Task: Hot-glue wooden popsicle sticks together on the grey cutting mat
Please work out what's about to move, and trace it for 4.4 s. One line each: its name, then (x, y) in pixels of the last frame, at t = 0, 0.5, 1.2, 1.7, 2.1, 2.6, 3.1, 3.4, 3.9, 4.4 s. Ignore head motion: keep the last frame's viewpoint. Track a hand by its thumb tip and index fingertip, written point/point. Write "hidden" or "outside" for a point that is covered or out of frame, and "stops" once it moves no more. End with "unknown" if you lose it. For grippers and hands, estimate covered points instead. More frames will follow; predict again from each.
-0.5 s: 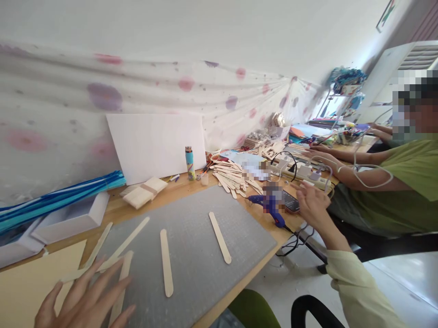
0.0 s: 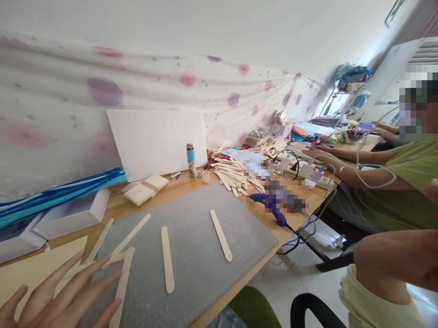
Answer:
wooden popsicle stick: (92, 266) (92, 266) (77, 251) (135, 261) (143, 260) (108, 254) (44, 269) (49, 244) (100, 208) hidden
wooden popsicle stick with glue residue: (123, 286) (123, 286) (137, 264) (193, 265) (183, 260) (180, 243) (177, 254) (174, 259) (175, 269) (194, 285)
wooden popsicle stick: outside outside (120, 314) (141, 324) outside outside outside outside outside hidden

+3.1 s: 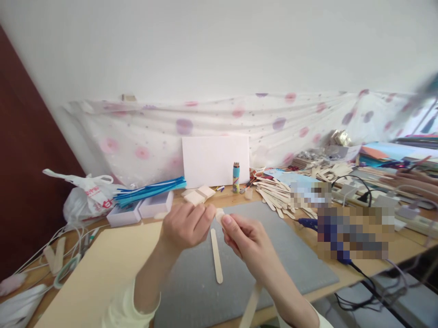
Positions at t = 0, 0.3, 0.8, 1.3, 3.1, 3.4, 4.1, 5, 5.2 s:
wooden popsicle stick: (188, 216) (186, 207) (195, 197) hidden (179, 250) stops
wooden popsicle stick with glue residue: (236, 241) (232, 246) (235, 251) (251, 266) (260, 229) (275, 236) (292, 242) (249, 234) (247, 233)
wooden popsicle stick: (250, 308) (246, 310) outside hidden hidden hidden hidden (225, 232) (223, 232)
left hand: (209, 211)/(214, 208) (204, 206)/(209, 208) (208, 199)/(207, 210) unknown
right hand: (222, 212)/(232, 242) (220, 219)/(229, 248) (224, 226)/(233, 255) (246, 240)/(256, 272) (250, 214)/(251, 242) (260, 216)/(264, 248) (271, 229)/(269, 234) (236, 230)/(242, 246) (235, 229)/(240, 244)

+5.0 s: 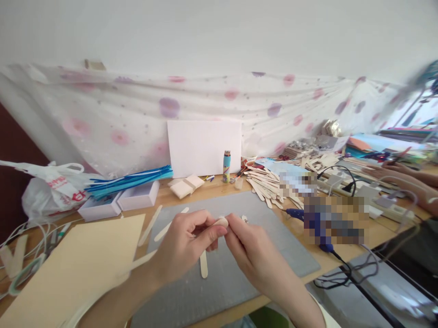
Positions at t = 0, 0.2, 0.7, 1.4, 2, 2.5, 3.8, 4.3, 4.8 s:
wooden popsicle stick with glue residue: (236, 233) (234, 232) (223, 229) (217, 224) (200, 213) (180, 210) (221, 264) (216, 259) (220, 252)
wooden popsicle stick: (209, 233) (207, 233) (201, 233) (192, 236) (160, 272) (149, 275) (206, 269) hidden hidden
left hand: (228, 226)/(213, 245) (224, 226)/(213, 246) (216, 224)/(209, 248) (208, 225)/(205, 249) (204, 225)/(192, 251) (184, 229)/(174, 247) (214, 259)/(217, 286) (210, 268)/(219, 274) (218, 266)/(225, 271)
right hand: (222, 230)/(228, 248) (221, 229)/(226, 246) (211, 227)/(215, 240) (207, 226)/(209, 235) (202, 212)/(199, 215) (190, 179)/(190, 180) (218, 257)/(209, 261) (222, 256)/(217, 268) (216, 255)/(224, 269)

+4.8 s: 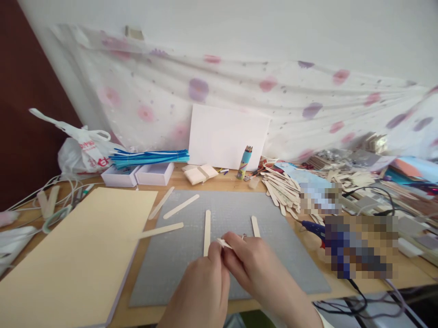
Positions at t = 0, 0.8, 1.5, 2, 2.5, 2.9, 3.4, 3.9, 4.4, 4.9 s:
wooden popsicle stick with glue residue: (227, 246) (287, 242) stops
wooden popsicle stick: hidden hidden hidden hidden (193, 253) (180, 280) (198, 264) (199, 255) (197, 251) (196, 251)
orange and black utility knife: hidden hidden (256, 170) (262, 167) (281, 172) (242, 241) (228, 266) (226, 260) (225, 258) (223, 252)
left hand: (226, 260)/(231, 266) (239, 266)/(231, 294) unknown
right hand: (225, 248)/(232, 264) (232, 256)/(233, 274) (253, 168)/(254, 162) (259, 167)/(260, 162) (275, 160)/(275, 160) (239, 250)/(233, 231) (232, 279)/(224, 247) (228, 270)/(226, 241) (228, 270)/(223, 241) (227, 261)/(224, 236)

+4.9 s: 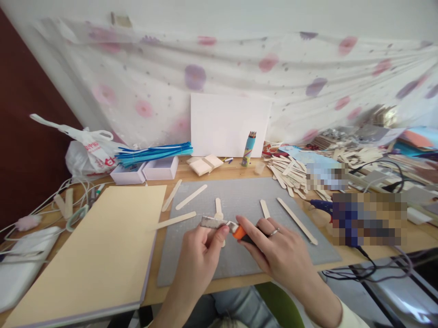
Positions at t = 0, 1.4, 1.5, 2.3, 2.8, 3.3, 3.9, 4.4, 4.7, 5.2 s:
wooden popsicle stick: (214, 233) (220, 232) (220, 232) (195, 228) (204, 238) (214, 249) (227, 234) (232, 245) (229, 243) (223, 234)
orange and black utility knife: (239, 233) (240, 232) (241, 232) (298, 183) (231, 226) (298, 188) (254, 230) (251, 245) (248, 245) (279, 217)
left hand: (225, 226)/(216, 249) (234, 226)/(219, 251) (234, 226)/(217, 253) (212, 213)/(197, 235) (229, 237)/(232, 250) (229, 243)/(221, 263) (235, 229)/(237, 251) (233, 243)/(237, 262) (236, 239)/(238, 259) (231, 223)/(233, 240)
right hand: (244, 240)/(237, 218) (244, 239)/(238, 215) (244, 240)/(238, 216) (282, 191)/(280, 185) (235, 235)/(240, 236) (280, 198)/(283, 206) (252, 230)/(260, 237) (245, 254)/(254, 248) (242, 253)/(250, 247) (254, 222)/(256, 225)

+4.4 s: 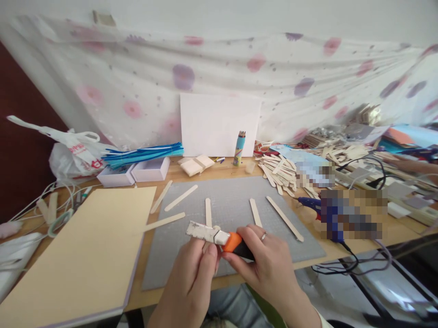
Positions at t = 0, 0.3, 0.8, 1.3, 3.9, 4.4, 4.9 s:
wooden popsicle stick: (212, 244) (210, 243) (205, 234) (219, 222) hidden hidden hidden
orange and black utility knife: (233, 243) (230, 243) (261, 215) (242, 215) (256, 159) (264, 163) (264, 163)
blue hot glue gun: (326, 210) (326, 210) (326, 210) (326, 210) (326, 210) (326, 210) (317, 242)
left hand: (213, 242)/(217, 261) (216, 238)/(218, 258) (213, 222)/(216, 239) (223, 216)/(225, 229) unknown
right hand: (224, 253)/(237, 247) (221, 252)/(233, 246) (235, 220)/(239, 224) (234, 202)/(232, 214) (251, 154)/(253, 151) (338, 217)/(358, 223) (316, 243)/(303, 242)

